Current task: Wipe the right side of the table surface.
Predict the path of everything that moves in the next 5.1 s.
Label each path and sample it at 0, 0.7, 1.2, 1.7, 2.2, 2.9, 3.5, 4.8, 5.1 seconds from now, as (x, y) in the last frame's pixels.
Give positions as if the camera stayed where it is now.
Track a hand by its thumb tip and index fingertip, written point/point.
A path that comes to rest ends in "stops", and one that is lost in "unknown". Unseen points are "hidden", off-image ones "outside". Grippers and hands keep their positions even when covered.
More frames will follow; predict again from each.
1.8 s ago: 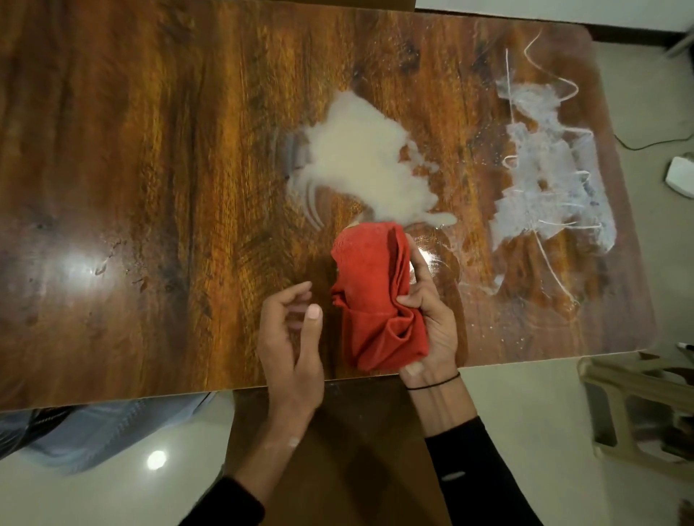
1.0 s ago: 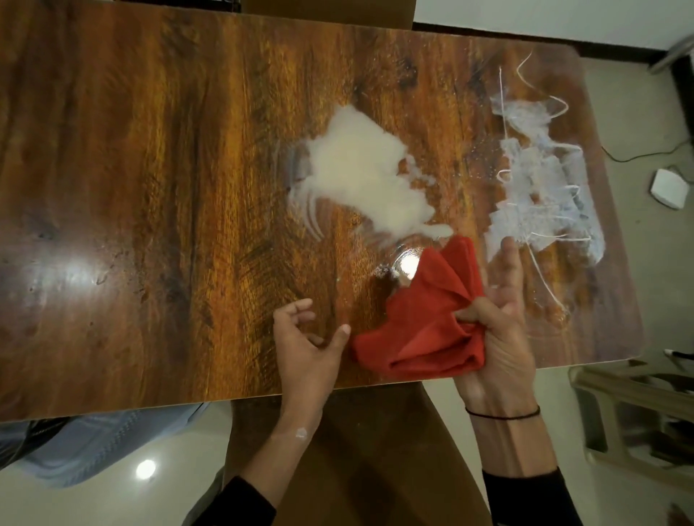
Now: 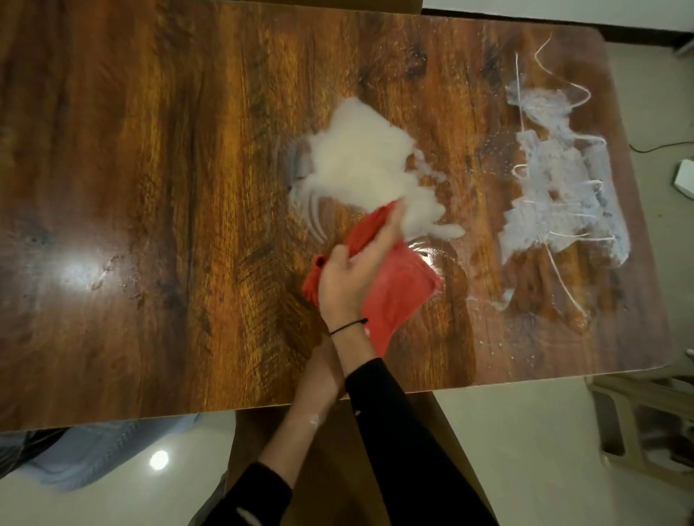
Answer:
red cloth: (380, 277) (354, 269) (313, 251) (320, 158) (349, 197) (323, 151) (346, 241) (420, 139) (396, 202)
left hand: (357, 338)/(358, 341) (237, 216)/(242, 205) (195, 190)/(201, 170) (219, 191)/(214, 175) (222, 192)/(215, 175) (224, 193)/(217, 174) (223, 192)/(217, 175) (226, 189)/(218, 176) (229, 192)/(221, 178)
right hand: (341, 254)/(390, 213) (318, 260)/(347, 222) (244, 252)/(256, 206) (264, 149)/(267, 110) (305, 192)/(312, 147) (274, 151)/(269, 107) (302, 257)/(289, 208) (387, 114)/(416, 89) (359, 186)/(382, 149)

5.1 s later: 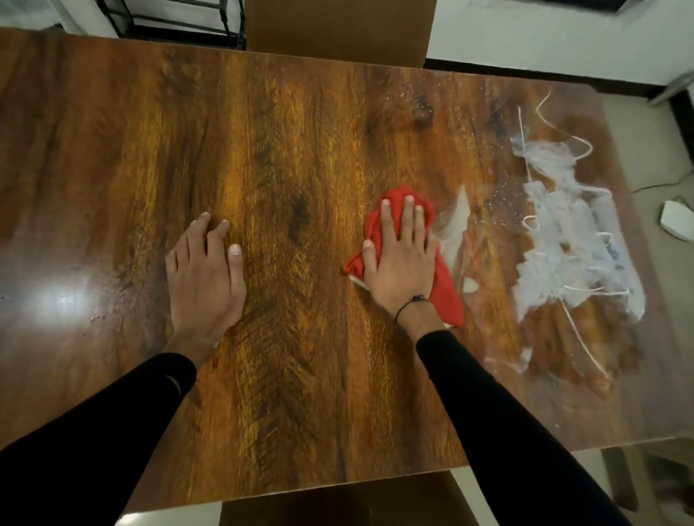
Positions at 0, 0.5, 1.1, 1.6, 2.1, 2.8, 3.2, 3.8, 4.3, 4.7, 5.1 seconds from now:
red cloth: (407, 255) (446, 322) (383, 356) (398, 317) (434, 373) (460, 338) (376, 325) (475, 256) (427, 370) (485, 330) (416, 316)
left hand: (230, 244)/(221, 228) (307, 265)/(305, 241) (304, 260)/(299, 239) (303, 261)/(299, 240) (301, 263)/(298, 241) (300, 262)/(298, 240) (299, 261)/(296, 239) (307, 263)/(299, 242) (307, 267)/(298, 244) (309, 268)/(298, 245) (307, 273)/(298, 256)
right hand: (368, 237)/(392, 199) (404, 324)/(404, 272) (355, 387)/(323, 345) (361, 333)/(342, 286) (397, 391)/(373, 347) (430, 317)/(458, 277) (334, 337)/(322, 288) (444, 243)/(467, 211) (378, 392)/(366, 337) (437, 337)/(436, 283) (369, 338)/(360, 285)

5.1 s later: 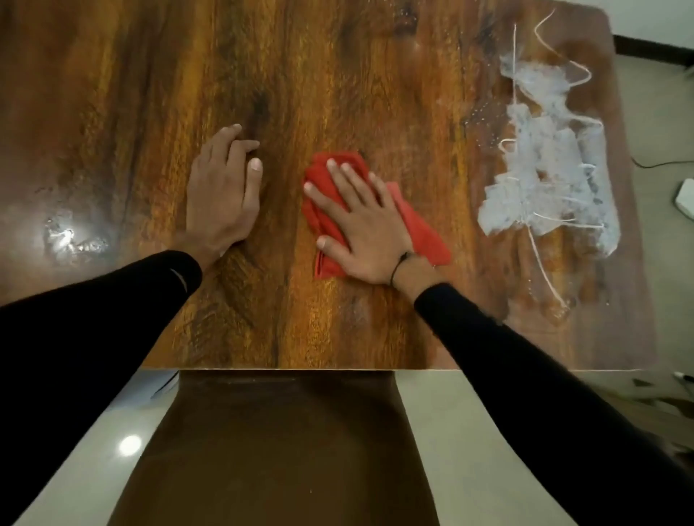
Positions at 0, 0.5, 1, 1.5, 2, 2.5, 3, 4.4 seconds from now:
red cloth: (367, 219) (491, 280) (458, 316) (541, 239) (569, 317) (574, 271) (632, 283) (553, 210)
left hand: (252, 157)/(249, 145) (354, 230)/(351, 214) (358, 236)/(348, 217) (444, 240)/(433, 212) (455, 238)/(437, 205) (461, 245)/(439, 205) (463, 242)/(438, 204) (458, 242)/(432, 205)
right hand: (315, 236)/(311, 182) (442, 291)/(440, 238) (408, 333)/(407, 275) (492, 233)/(503, 186) (520, 326)/(524, 273) (535, 247)/(568, 207) (593, 275)/(615, 234) (522, 233)/(501, 185)

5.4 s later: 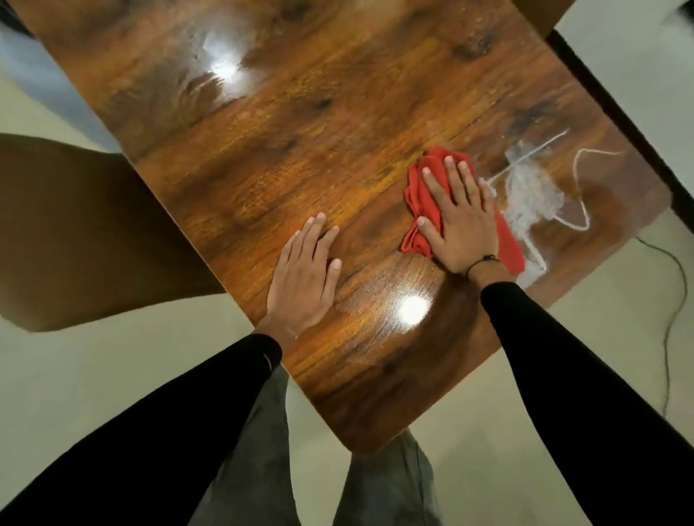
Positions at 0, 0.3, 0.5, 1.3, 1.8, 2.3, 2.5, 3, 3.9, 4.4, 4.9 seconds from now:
red cloth: (458, 214) (454, 226) (415, 300) (444, 180) (384, 206) (347, 104) (286, 107) (391, 229) (382, 313) (371, 374) (383, 294)
left hand: (335, 255)/(332, 226) (336, 256)/(332, 227) (338, 254)/(330, 227) (336, 255)/(309, 222) (319, 245)/(268, 218) (319, 244)/(272, 223) (316, 243)/(271, 221) (278, 256)/(240, 246) (248, 377)/(295, 342) (289, 488)/(322, 416) (332, 465)/(336, 414)
right hand: (418, 214)/(431, 164) (412, 230)/(419, 177) (377, 319)/(368, 266) (407, 189)/(408, 138) (360, 243)/(327, 199) (313, 128)/(294, 78) (257, 141)/(226, 98) (387, 267)/(340, 241) (392, 344)/(339, 345) (384, 411)/(331, 427) (384, 334)/(335, 330)

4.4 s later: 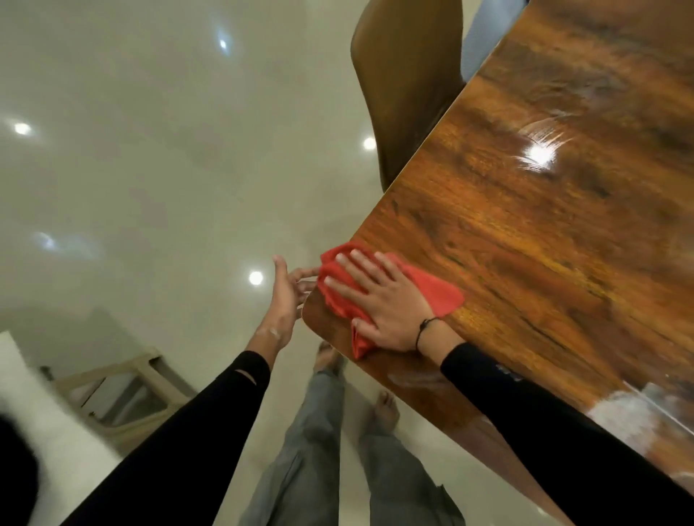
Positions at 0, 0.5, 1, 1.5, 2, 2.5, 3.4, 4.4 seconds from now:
red cloth: (380, 297) (454, 287) (461, 388) (478, 330) (570, 399) (534, 436) outside outside
left hand: (273, 253)/(324, 273) (305, 277)/(333, 281) (358, 294)/(356, 274) (409, 282)/(413, 268) (498, 320)/(496, 306) (517, 316)/(516, 302) (581, 378)/(568, 339) (660, 447)/(652, 404)
right hand: (350, 318)/(327, 274) (416, 301)/(407, 255) (425, 412)/(407, 360) (433, 337)/(446, 286) (517, 406)/(528, 349) (478, 447)/(495, 386) (693, 388)/outside outside

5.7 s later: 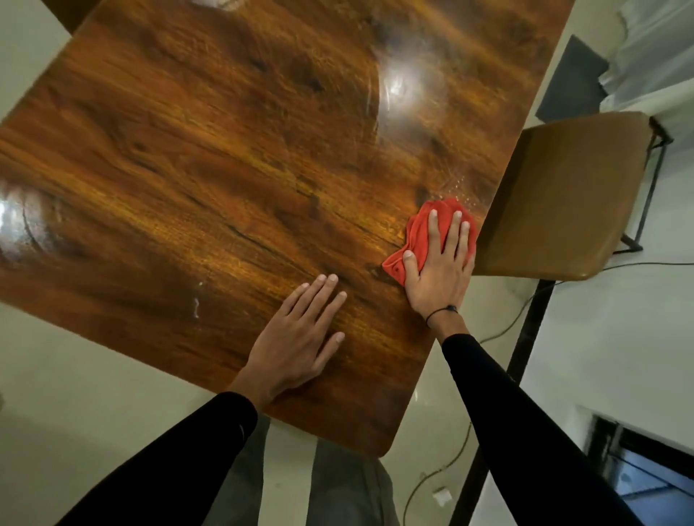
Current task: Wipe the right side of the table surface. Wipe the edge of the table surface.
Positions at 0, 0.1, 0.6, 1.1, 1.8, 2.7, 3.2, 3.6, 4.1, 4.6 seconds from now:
red cloth: (436, 241) (442, 222) (463, 161) (405, 177) (247, 328) (481, 137) (458, 158) (438, 177) (413, 209) (415, 207)
left hand: (341, 330)/(337, 288) (341, 329)/(339, 288) (338, 326)/(337, 284) (334, 319)/(322, 279) (157, 395)/(140, 384) (326, 273)/(333, 261) (370, 230)/(382, 217) (455, 207)/(417, 197) (381, 231)/(390, 238) (373, 228)/(343, 236)
right hand: (409, 247)/(439, 212) (414, 229)/(442, 192) (436, 172)/(443, 129) (370, 187)/(375, 135) (245, 364)/(193, 360) (474, 161)/(460, 133) unknown

